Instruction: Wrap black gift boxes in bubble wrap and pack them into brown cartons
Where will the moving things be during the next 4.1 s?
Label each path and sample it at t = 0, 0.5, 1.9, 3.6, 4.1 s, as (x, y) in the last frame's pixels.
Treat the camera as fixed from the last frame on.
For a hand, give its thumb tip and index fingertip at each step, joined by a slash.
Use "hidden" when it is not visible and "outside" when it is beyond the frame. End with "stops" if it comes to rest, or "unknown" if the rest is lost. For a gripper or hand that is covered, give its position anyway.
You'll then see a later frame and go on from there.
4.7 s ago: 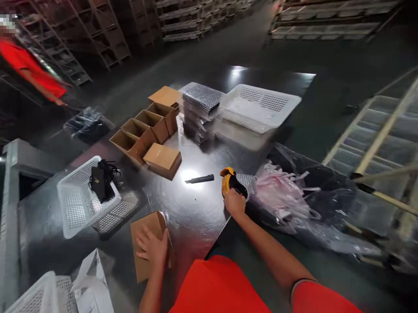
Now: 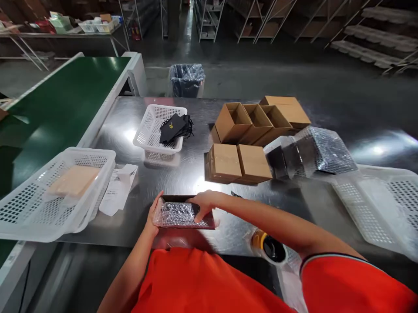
brown carton: (185, 217) (186, 214) (184, 217) (180, 212) (178, 210)
black gift bag with gold logo: (173, 128) (173, 128) (173, 128) (186, 183) (169, 196)
left hand: (163, 199)/(162, 192) (161, 197)/(163, 193) (178, 233)/(176, 203) (176, 222)/(179, 210) (168, 220)/(170, 214)
right hand: (199, 227)/(192, 208) (182, 218)/(172, 214) (195, 236)/(192, 211) (196, 156)/(203, 163) (188, 195)/(189, 192)

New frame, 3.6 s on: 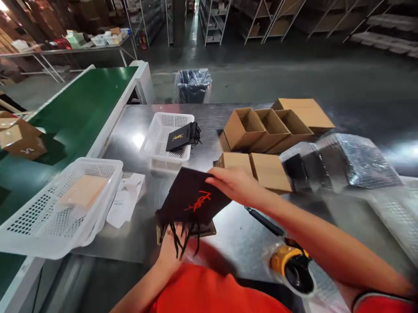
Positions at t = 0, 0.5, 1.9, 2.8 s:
brown carton: (187, 230) (186, 229) (180, 221) (182, 224)
black gift bag with gold logo: (194, 200) (170, 235) (180, 218) (177, 223)
left hand: (183, 241)/(186, 227) (175, 240)/(177, 233) (173, 224)/(178, 223) (164, 240)/(168, 235)
right hand: (205, 175)/(212, 181) (197, 229)/(198, 220) (194, 224)/(194, 225) (183, 230)/(177, 221)

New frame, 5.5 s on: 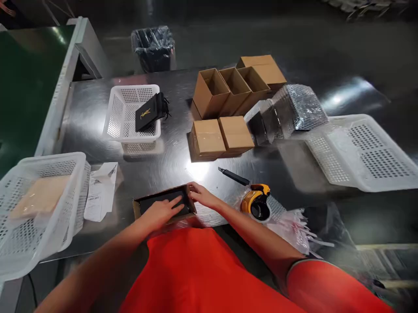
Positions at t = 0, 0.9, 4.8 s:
left hand: (168, 214)/(184, 207) (177, 208)/(185, 205) (162, 213)/(156, 202)
right hand: (187, 194)/(184, 187) (186, 193)/(182, 188) (229, 207)/(224, 201)

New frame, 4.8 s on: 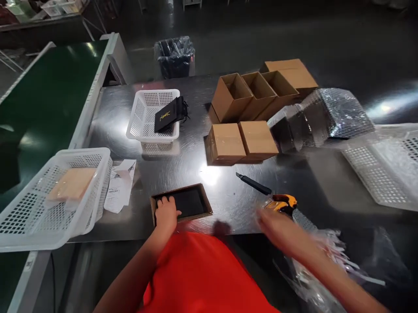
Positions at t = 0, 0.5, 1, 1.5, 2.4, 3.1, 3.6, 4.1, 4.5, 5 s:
black gift bag with gold logo: (185, 203) (181, 205) (177, 204) (175, 204) (178, 205) (184, 199) (182, 200) (184, 205) (183, 198) (182, 207)
left hand: (176, 212)/(171, 201) (173, 216)/(169, 204) (176, 208)/(162, 200) unknown
right hand: (250, 213)/(244, 206) (190, 209)/(178, 207) (190, 208)/(178, 206) (188, 208)/(178, 206) (181, 216)/(169, 217) (197, 193)/(191, 176) (191, 198)/(188, 186) (191, 198)/(194, 191) (196, 196)/(196, 190) (164, 196)/(171, 201)

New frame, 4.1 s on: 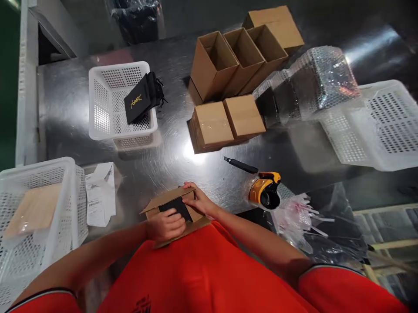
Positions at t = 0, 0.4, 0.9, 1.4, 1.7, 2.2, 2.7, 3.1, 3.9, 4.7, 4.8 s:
brown carton: (174, 216) (176, 213) (177, 213) (173, 211) (174, 211) (176, 213) (175, 214) (174, 213) (174, 212) (173, 215) (182, 209)
black gift bag with gold logo: (175, 210) (173, 202) (174, 211) (175, 218) hidden hidden hidden hidden hidden hidden hidden
left hand: (177, 230)/(190, 228) (180, 230)/(201, 221) (181, 228)/(198, 223) (186, 235)/(191, 232) (184, 222)/(178, 204) (175, 211)/(166, 197) (185, 226)/(170, 199) (182, 222)/(172, 198) (184, 222)/(169, 198) (185, 222)/(169, 199) (181, 221)/(169, 200)
right hand: (182, 200)/(184, 189) (187, 196)/(186, 187) (152, 202)/(161, 204) (157, 200)/(165, 197) (158, 200)/(168, 202) (174, 204)/(174, 195) (177, 199)/(177, 198) (175, 219)/(173, 196) (187, 223)/(172, 197) (173, 203)/(172, 199) (198, 192)/(196, 185)

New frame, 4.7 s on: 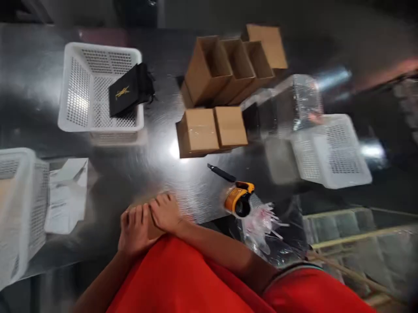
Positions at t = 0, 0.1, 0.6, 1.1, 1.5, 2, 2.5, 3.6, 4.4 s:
brown carton: (152, 221) (161, 215) (157, 217) (152, 218) (147, 217) (136, 228) (133, 232) (156, 210) (143, 221)
yellow tape dispenser: (238, 199) (238, 199) (245, 200) (161, 220) (165, 224) (162, 224) (161, 230) (153, 230) (149, 230)
left hand: (163, 229)/(149, 204) (159, 227)/(148, 204) (163, 230)/(149, 203) (167, 228)/(154, 206) (140, 218)/(129, 203) (124, 229)/(134, 230) (125, 233)/(128, 239) (132, 212)/(138, 213) (144, 241)/(116, 211)
right hand: (152, 208)/(152, 204) (179, 198)/(178, 191) (240, 210)/(239, 209) (175, 211)/(186, 217) (173, 216)/(188, 217) (169, 223)/(186, 221) (163, 226)/(183, 224) (150, 228)/(174, 231) (147, 227)/(171, 225)

